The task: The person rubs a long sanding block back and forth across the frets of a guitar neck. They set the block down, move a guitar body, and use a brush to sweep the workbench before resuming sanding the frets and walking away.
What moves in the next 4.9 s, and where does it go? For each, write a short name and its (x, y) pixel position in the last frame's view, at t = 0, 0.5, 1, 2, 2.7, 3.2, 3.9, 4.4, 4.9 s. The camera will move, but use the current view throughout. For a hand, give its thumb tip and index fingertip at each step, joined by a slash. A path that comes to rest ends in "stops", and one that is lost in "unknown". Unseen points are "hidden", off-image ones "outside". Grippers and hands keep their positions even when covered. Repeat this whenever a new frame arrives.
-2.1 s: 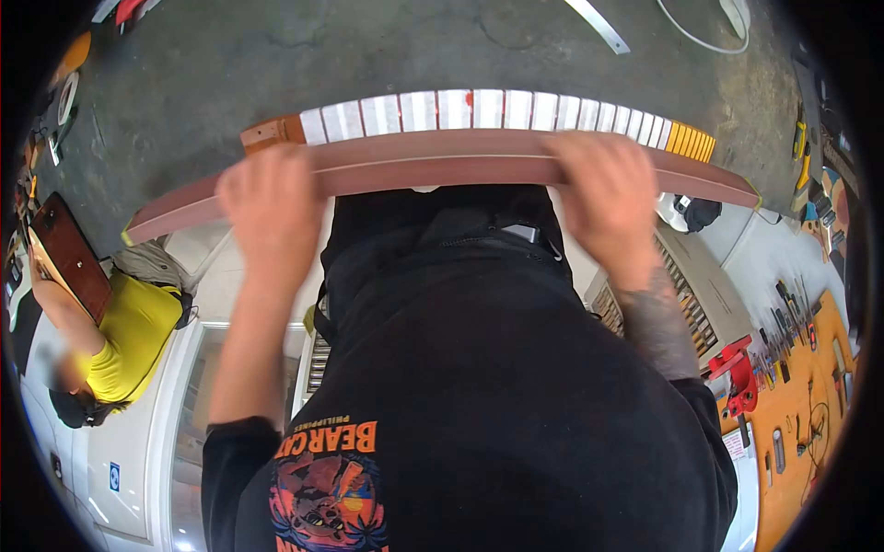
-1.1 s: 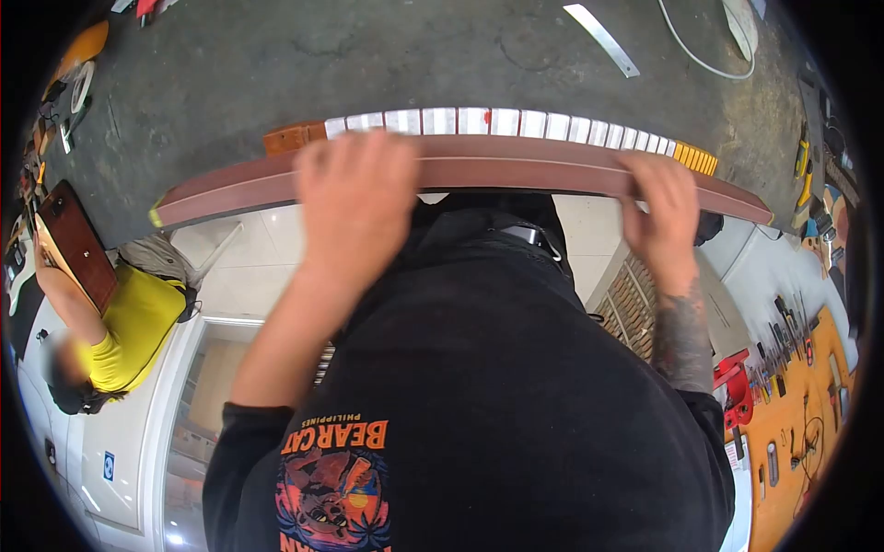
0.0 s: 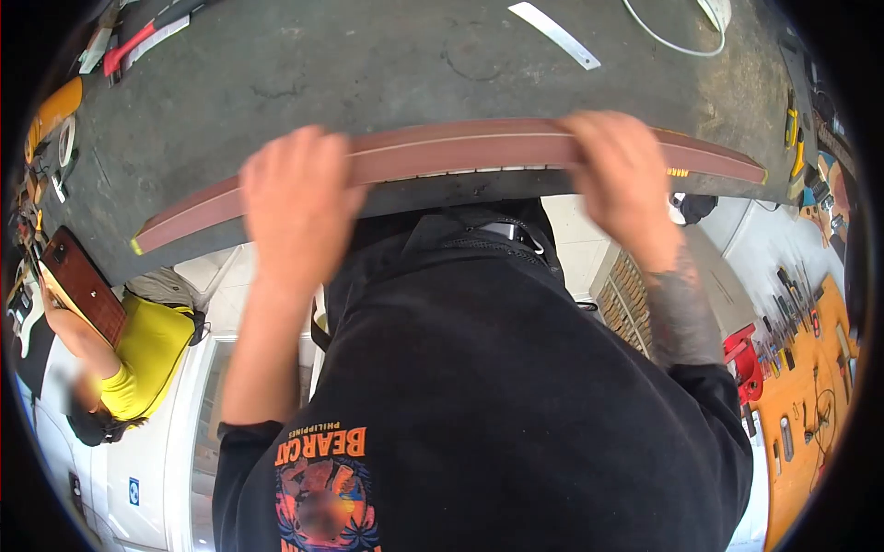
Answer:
long reddish-brown sanding block: (463, 145) (470, 150) (431, 179) (408, 195) (463, 185) (402, 188) (481, 171) (412, 181) (410, 169)
left hand: (341, 188)/(336, 142) (351, 185)/(345, 147) (300, 218)/(298, 179) (283, 237)/(274, 200) (343, 218)/(348, 188) (271, 230)/(267, 196) (374, 204)/(375, 171) (293, 222)/(289, 185) (297, 211)/(291, 172)
right hand: (582, 158)/(563, 121) (581, 161)/(571, 132) (528, 191)/(513, 165) (493, 205)/(466, 177) (570, 192)/(554, 167) (484, 194)/(462, 171) (607, 181)/(597, 148) (540, 192)/(524, 157) (533, 182)/(526, 144)

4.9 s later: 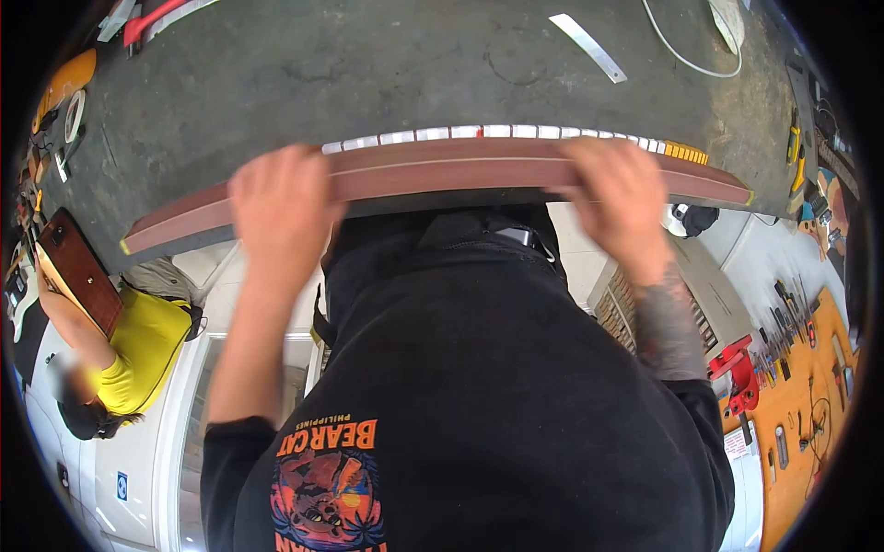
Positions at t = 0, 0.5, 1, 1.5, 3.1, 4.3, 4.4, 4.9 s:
long reddish-brown sanding block: (449, 164) (488, 148) (493, 150) (471, 171) (532, 424) (669, 337) (693, 309) (664, 105)
left hand: (322, 202)/(323, 159) (363, 180)/(359, 137) (369, 180)/(360, 144) (379, 204)/(371, 177) (556, 425)/(538, 434) (612, 380)/(616, 390) (645, 359)/(658, 369) (612, 126)/(619, 94)
right hand: (564, 186)/(563, 149) (599, 170)/(602, 133) (607, 171)/(603, 136) (606, 195)/(603, 169) (598, 458)/(586, 461) (718, 351)/(727, 351) (743, 322)/(756, 322) (742, 164)/(752, 143)

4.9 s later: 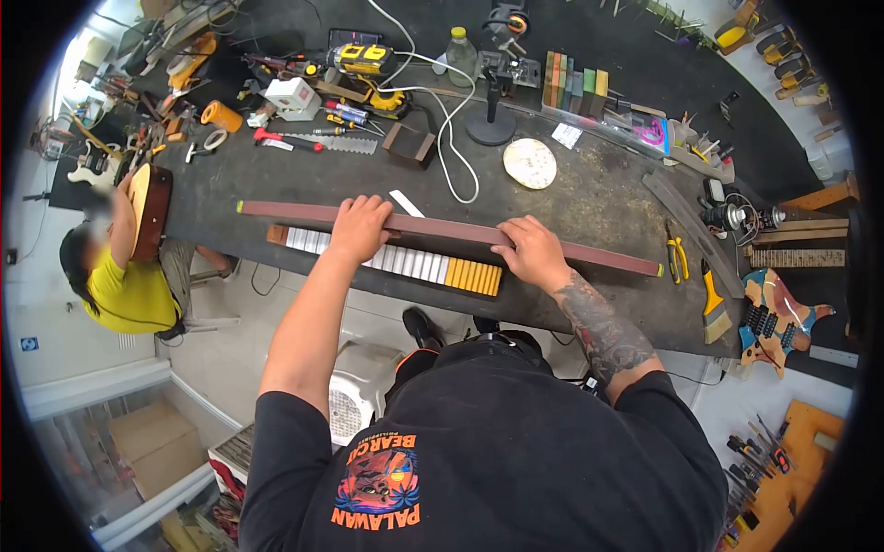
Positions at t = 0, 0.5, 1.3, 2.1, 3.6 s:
long reddish-brown sanding block: (442, 229) (429, 228) (381, 220) (381, 220) hidden
left hand: (388, 233)/(386, 214) (384, 230)/(382, 210) (386, 457)/(372, 457) (446, 489)/(445, 496) outside
right hand: (498, 248)/(502, 230) (474, 242)/(480, 226) (405, 200)/(409, 193) (409, 198)/(417, 193) (385, 477)/(383, 471)

